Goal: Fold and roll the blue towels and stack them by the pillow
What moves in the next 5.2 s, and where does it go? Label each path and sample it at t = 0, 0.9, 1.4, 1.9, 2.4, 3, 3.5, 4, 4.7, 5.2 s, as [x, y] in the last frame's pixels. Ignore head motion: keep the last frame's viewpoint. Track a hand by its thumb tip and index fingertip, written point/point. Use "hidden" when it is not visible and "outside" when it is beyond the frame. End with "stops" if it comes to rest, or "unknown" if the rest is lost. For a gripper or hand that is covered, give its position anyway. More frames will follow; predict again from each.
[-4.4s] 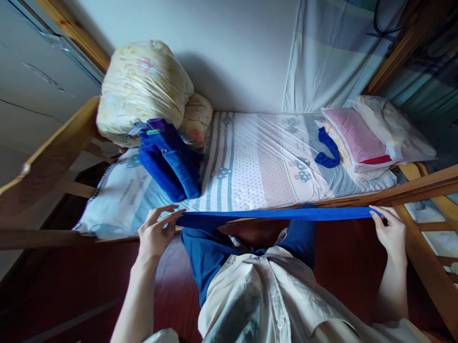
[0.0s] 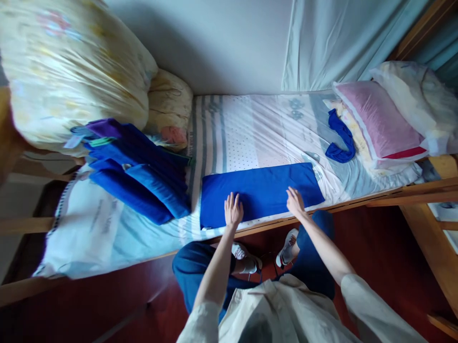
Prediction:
left hand: [240, 203]/[238, 194] [241, 209]/[237, 198] [241, 209]/[237, 198] [242, 208]/[238, 198] [242, 208]/[238, 198] [257, 199]/[257, 190] [228, 201]/[233, 197] [220, 203]/[224, 197] [208, 188]/[213, 182] [242, 191]/[239, 181]
right hand: [290, 197]/[286, 189] [283, 192]/[280, 184] [310, 186]/[310, 178] [280, 190]/[280, 179] [257, 197]/[258, 186] stops

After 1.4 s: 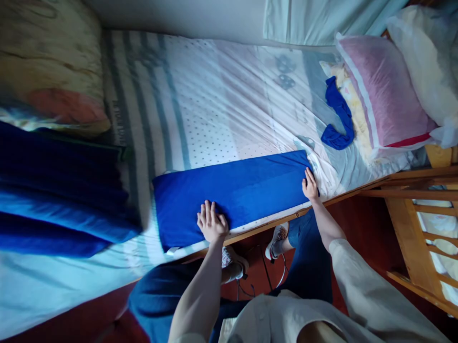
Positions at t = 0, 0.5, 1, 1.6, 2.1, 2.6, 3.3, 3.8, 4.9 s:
left hand: [219, 214]/[212, 200] [219, 213]/[213, 200] [219, 213]/[213, 200] [239, 203]/[238, 191] [198, 210]/[206, 201] [185, 214]/[191, 204] [164, 191]/[171, 182] [217, 192]/[212, 179] [218, 193]/[211, 178]
right hand: [303, 179]/[302, 169] [268, 187]/[268, 174] [238, 197]/[239, 183] [241, 197]/[239, 184] [239, 197]/[239, 184] [238, 198]/[238, 184] [238, 198]/[238, 184] [238, 198]/[238, 184] [286, 162]/[290, 152]

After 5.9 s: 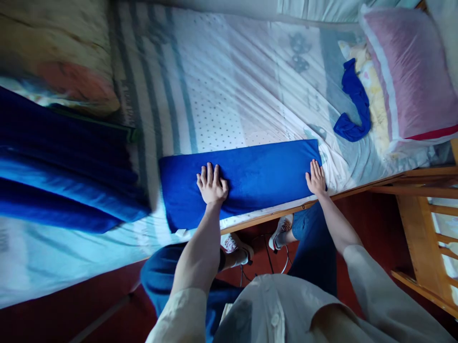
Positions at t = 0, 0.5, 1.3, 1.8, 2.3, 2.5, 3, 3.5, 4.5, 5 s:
blue towel: [243, 181] [243, 181] [243, 181] [254, 181] [257, 183] [262, 189] [282, 224] [321, 310] outside [259, 219]
left hand: [223, 178]/[217, 163] [255, 231]/[258, 217] [253, 171]/[255, 161] [252, 151]/[254, 142] [253, 149]/[252, 143] [256, 144]/[254, 138] [248, 152]/[250, 144] unknown
right hand: [308, 172]/[311, 160] [264, 220]/[260, 216] [260, 207]/[261, 211] [259, 204]/[258, 207] [262, 208]/[262, 211] [269, 213]/[269, 215] unknown

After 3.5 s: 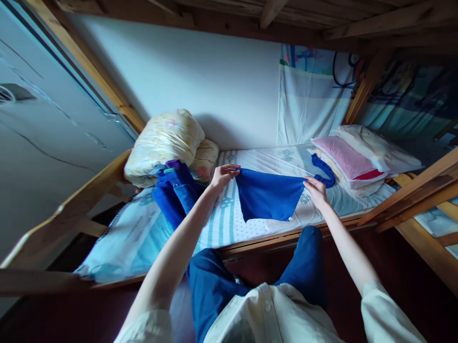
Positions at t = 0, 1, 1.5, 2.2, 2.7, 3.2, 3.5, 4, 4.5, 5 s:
blue towel: [268, 194] [262, 224] [257, 187] [260, 207] [261, 211] [261, 212] stops
left hand: [242, 170]/[240, 167] [222, 211]/[219, 210] [229, 171]/[225, 172] [242, 231]/[240, 226] [240, 238]/[237, 234] [244, 224]/[240, 226] [243, 212]/[241, 214] [242, 198]/[241, 198] [241, 197]/[242, 195] [242, 196]/[242, 193]
right hand: [301, 181]/[303, 177] [298, 199]/[297, 196] [282, 170]/[284, 168] [282, 223]/[283, 222] [285, 227]/[288, 226] [282, 222]/[285, 221] [279, 212]/[279, 211] [272, 195]/[272, 193] unknown

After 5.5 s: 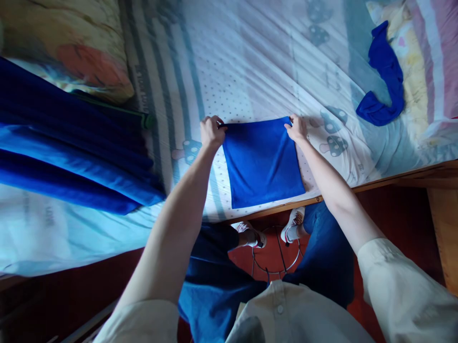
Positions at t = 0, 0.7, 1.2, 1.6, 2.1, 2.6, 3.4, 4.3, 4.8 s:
left hand: [228, 128]/[226, 125] [248, 141]/[237, 125] [255, 168]/[242, 153] [258, 189]/[247, 173] [244, 134]/[231, 120] [245, 196]/[235, 183] [235, 204]/[233, 197] [239, 201]/[236, 194] unknown
right hand: [283, 125]/[285, 119] [271, 138]/[271, 123] [277, 156]/[280, 139] [283, 183]/[285, 165] [275, 130]/[280, 115] [286, 183]/[288, 167] [301, 189]/[302, 187] stops

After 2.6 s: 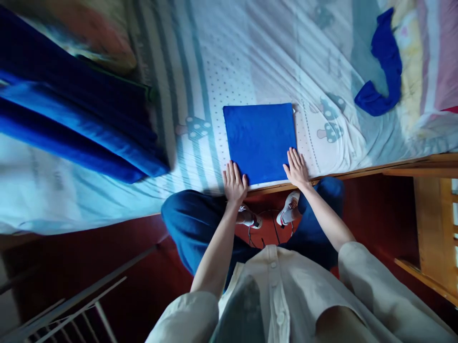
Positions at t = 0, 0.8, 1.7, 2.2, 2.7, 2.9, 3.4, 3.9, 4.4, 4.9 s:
left hand: [245, 174]/[235, 161] [235, 182]/[233, 175] [238, 179]/[235, 173] unknown
right hand: [284, 165]/[286, 150] [297, 171]/[299, 170] [297, 170]/[299, 170] [297, 171]/[297, 172] [297, 177]/[296, 174] [296, 173]/[296, 170] [295, 164]/[296, 163] [295, 165]/[301, 172] stops

